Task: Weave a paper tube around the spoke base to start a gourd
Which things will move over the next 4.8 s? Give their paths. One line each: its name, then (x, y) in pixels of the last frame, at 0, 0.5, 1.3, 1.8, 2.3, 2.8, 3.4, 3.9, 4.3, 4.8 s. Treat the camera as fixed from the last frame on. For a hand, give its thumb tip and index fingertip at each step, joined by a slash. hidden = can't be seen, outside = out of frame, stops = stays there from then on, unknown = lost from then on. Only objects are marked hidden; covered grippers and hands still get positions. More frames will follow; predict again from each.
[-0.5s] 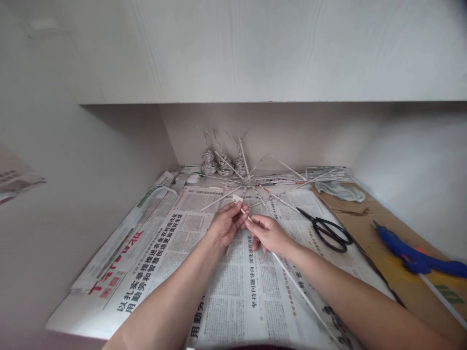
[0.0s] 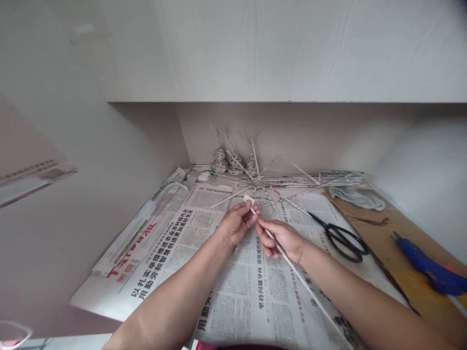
long rolled paper tube: (290, 263) (289, 264) (292, 265) (296, 272) (293, 274) (287, 276) (288, 273) (291, 276) (289, 273) (286, 270)
right hand: (259, 219)/(260, 233) (259, 219)/(256, 232) (260, 219)/(261, 233) (260, 220)/(257, 234) (261, 216)/(256, 231) (260, 220)/(258, 233) (263, 224)/(263, 238) (264, 226)/(262, 239) (264, 225)/(262, 237) (268, 224)/(265, 242)

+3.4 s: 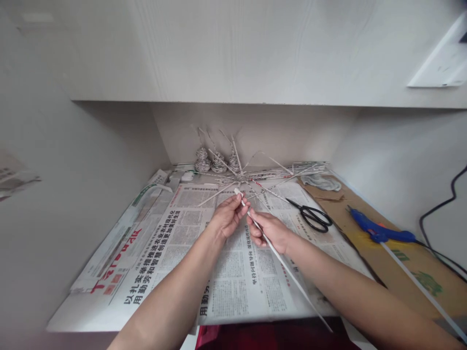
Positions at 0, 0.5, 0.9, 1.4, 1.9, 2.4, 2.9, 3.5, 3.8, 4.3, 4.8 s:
long rolled paper tube: (274, 249) (276, 250) (274, 248) (272, 247) (272, 236) (287, 256) (279, 251) (277, 251) (278, 252) (281, 253) (277, 248)
left hand: (241, 197)/(243, 195) (241, 197)/(243, 196) (241, 198)/(243, 198) (239, 197)/(242, 197) (229, 192)/(232, 193) (233, 193)/(237, 193) (237, 194)/(240, 196) (241, 197)/(243, 198) (242, 198)/(243, 200) (244, 199)/(245, 201) (236, 194)/(239, 195)
right hand: (250, 211)/(251, 224) (251, 213)/(250, 225) (251, 212)/(249, 223) (254, 211)/(252, 227) (294, 261)/(299, 275) (291, 252)/(280, 263) (269, 237)/(266, 250) (260, 229)/(258, 239) (259, 227)/(259, 237) (256, 223)/(258, 233) (279, 245)/(281, 261)

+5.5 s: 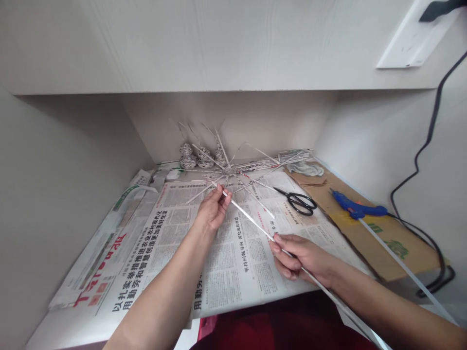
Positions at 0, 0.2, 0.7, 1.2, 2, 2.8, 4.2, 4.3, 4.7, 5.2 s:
left hand: (220, 187)/(224, 187) (219, 186)/(223, 187) (220, 187)/(224, 188) (223, 187)/(226, 189) (227, 190)/(231, 190) (230, 192)/(233, 191) (234, 191)/(242, 194) (236, 192)/(243, 193) (231, 190)/(237, 193) (233, 191)/(237, 200)
right hand: (276, 235)/(279, 254) (275, 237)/(271, 255) (273, 229)/(269, 248) (264, 224)/(266, 240) (255, 220)/(252, 235) (248, 209)/(249, 223) (237, 200)/(233, 200) (239, 199)/(234, 201) (242, 197)/(240, 194) (245, 197)/(243, 193)

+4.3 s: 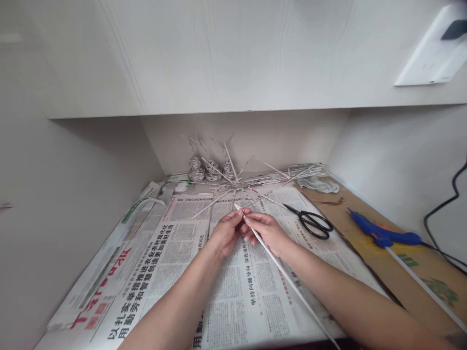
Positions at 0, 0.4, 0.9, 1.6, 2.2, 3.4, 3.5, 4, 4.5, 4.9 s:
long rolled paper tube: (276, 262) (280, 261) (284, 260) (283, 267) (276, 262) (268, 271) (268, 271) (273, 274) (295, 269) (291, 280)
left hand: (243, 211)/(251, 211) (238, 208)/(245, 211) (240, 209)/(244, 218) (246, 213)/(247, 218) (238, 208)/(241, 208) (225, 202)/(228, 204) (225, 202)/(227, 203) (226, 202)/(229, 204) (229, 205)/(233, 206) (230, 206)/(234, 208)
right hand: (246, 219)/(241, 219) (250, 216)/(247, 212) (253, 216)/(251, 211) (249, 226)/(246, 217) (252, 220)/(248, 236) (279, 302)/(259, 277) (276, 298)/(257, 281) (259, 288)/(245, 281) unknown

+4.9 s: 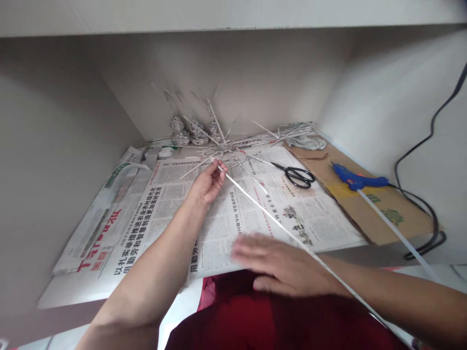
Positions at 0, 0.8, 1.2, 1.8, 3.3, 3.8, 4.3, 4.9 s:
long rolled paper tube: (274, 219) (277, 225) (275, 224) (270, 223) (254, 208) (253, 208) (253, 207) (261, 211)
crumpled grey-white cloth: (306, 143) (306, 143) (306, 143) (306, 143) (308, 140) (314, 130) (303, 140) (307, 140)

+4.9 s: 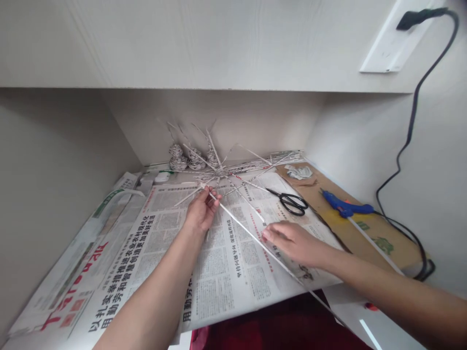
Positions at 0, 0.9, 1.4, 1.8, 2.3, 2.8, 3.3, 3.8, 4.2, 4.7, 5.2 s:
left hand: (208, 188)/(212, 189) (204, 186)/(209, 186) (210, 186)/(214, 187) (211, 188)/(215, 189) (207, 186)/(212, 186) (203, 185)/(207, 184) (201, 185)/(206, 185) (203, 185)/(207, 185) (200, 185)/(205, 183) (200, 183)/(205, 181) (204, 184)/(209, 183)
right hand: (266, 230)/(269, 242) (280, 246)/(273, 271) (238, 221)/(242, 230) (241, 219)/(242, 235) (272, 249)/(275, 265) (293, 267)/(298, 290) (286, 263)/(281, 257) (280, 247)/(277, 274) (282, 251)/(282, 270) (281, 255)/(282, 278) (255, 234)/(253, 249)

